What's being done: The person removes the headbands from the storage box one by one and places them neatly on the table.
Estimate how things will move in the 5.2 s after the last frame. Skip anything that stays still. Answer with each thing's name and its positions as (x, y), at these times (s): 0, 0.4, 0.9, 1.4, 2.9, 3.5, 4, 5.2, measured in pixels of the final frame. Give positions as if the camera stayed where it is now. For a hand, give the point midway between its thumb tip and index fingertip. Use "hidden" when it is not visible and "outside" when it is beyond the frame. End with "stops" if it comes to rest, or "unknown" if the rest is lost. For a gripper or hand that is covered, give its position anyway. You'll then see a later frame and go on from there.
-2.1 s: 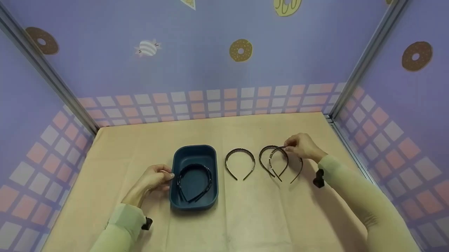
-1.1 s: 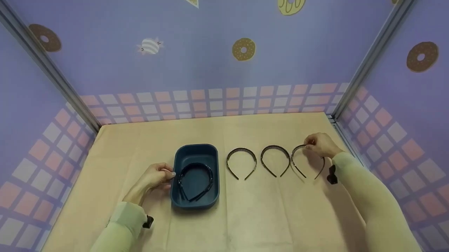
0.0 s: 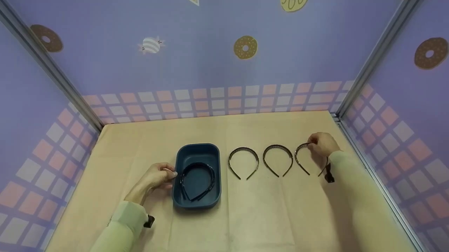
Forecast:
right hand: (306, 142) (306, 143) (306, 141) (303, 134) (251, 137) (226, 145) (209, 152) (194, 160)

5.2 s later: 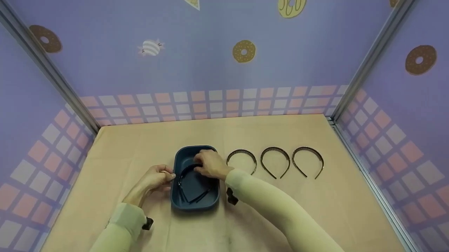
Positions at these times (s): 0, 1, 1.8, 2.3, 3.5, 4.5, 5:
dark toothed headband: (195, 183) (195, 182) (198, 176) (207, 173) (234, 184) (246, 201) (247, 204)
right hand: (192, 162) (191, 162) (195, 154) (203, 153) (225, 163) (237, 180) (237, 183)

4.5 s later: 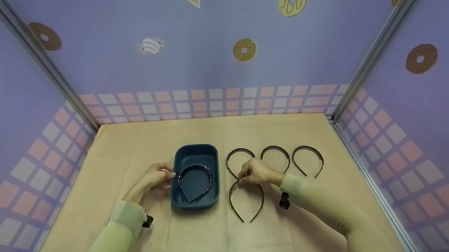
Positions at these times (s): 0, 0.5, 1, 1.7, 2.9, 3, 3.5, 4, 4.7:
right hand: (237, 178) (236, 182) (236, 180) (228, 168) (199, 157) (196, 158) (191, 161) (190, 164) (196, 164)

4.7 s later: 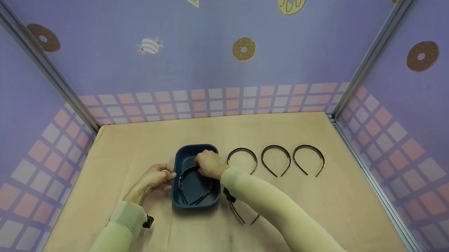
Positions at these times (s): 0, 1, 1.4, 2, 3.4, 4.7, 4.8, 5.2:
dark toothed headband: (196, 183) (195, 181) (197, 176) (202, 172) (239, 180) (265, 181) (268, 181) (277, 184)
right hand: (197, 164) (191, 160) (194, 154) (198, 150) (232, 157) (259, 159) (261, 160) (271, 162)

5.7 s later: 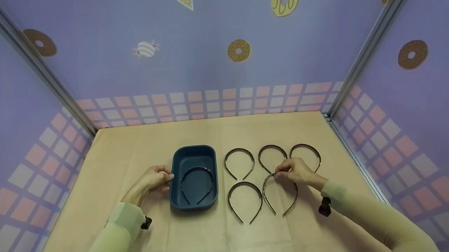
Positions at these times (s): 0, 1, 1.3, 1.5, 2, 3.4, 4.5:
right hand: (274, 171) (272, 175) (272, 175) (272, 172) (265, 165) (216, 162) (190, 161)

